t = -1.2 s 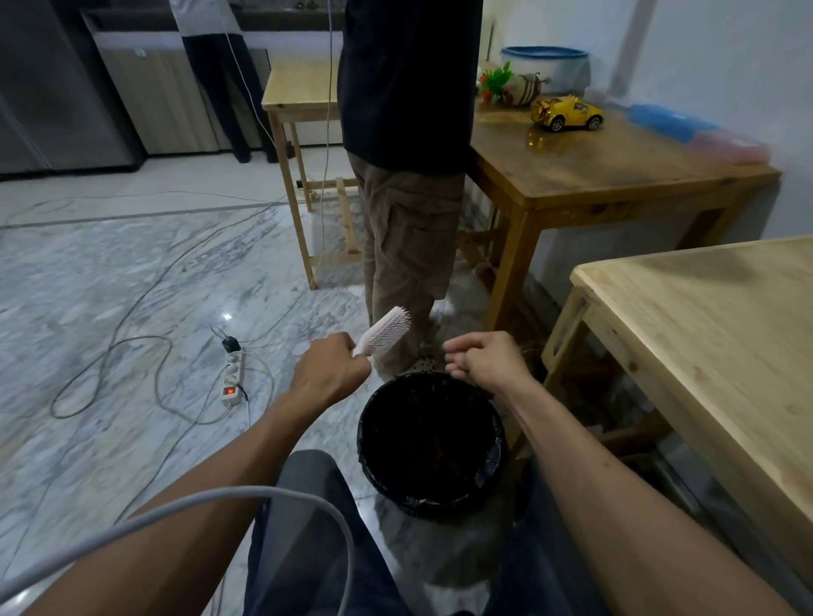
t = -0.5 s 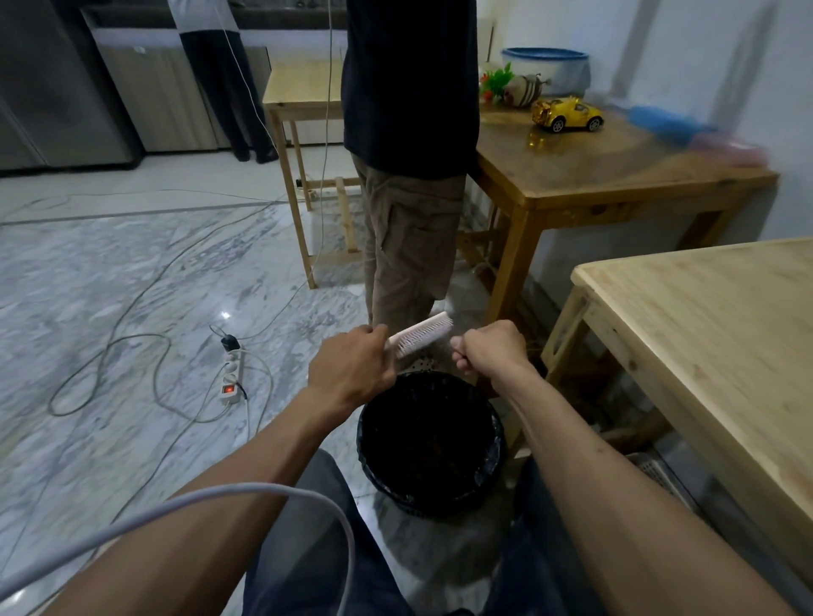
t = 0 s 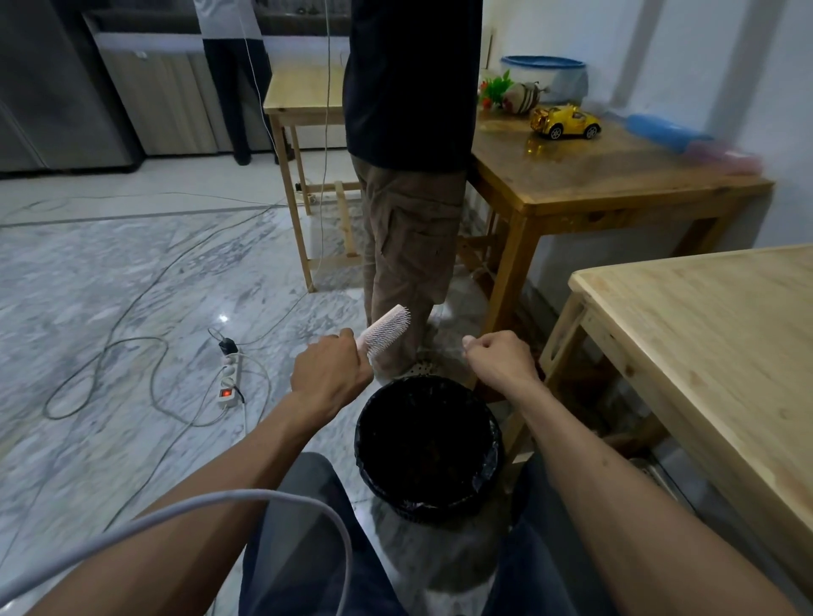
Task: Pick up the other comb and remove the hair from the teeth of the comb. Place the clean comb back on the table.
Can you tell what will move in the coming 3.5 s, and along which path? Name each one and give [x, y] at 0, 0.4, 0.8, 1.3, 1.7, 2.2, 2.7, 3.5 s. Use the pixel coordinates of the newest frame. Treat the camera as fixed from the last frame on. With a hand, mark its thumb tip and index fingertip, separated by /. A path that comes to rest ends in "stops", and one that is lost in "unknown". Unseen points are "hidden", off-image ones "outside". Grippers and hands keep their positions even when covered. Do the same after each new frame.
pale pink hairbrush: [380, 331] [391, 323] [422, 313] [489, 267] [666, 259] outside outside outside
left hand: [360, 344]/[347, 345] [371, 346]/[360, 334] [415, 338]/[402, 338] [459, 306]/[457, 297] [619, 307]/[610, 299] outside outside outside
right hand: [468, 334]/[461, 361] [455, 324]/[456, 348] [433, 307]/[431, 314] [507, 250]/[505, 261] [692, 246]/[690, 261] outside outside outside

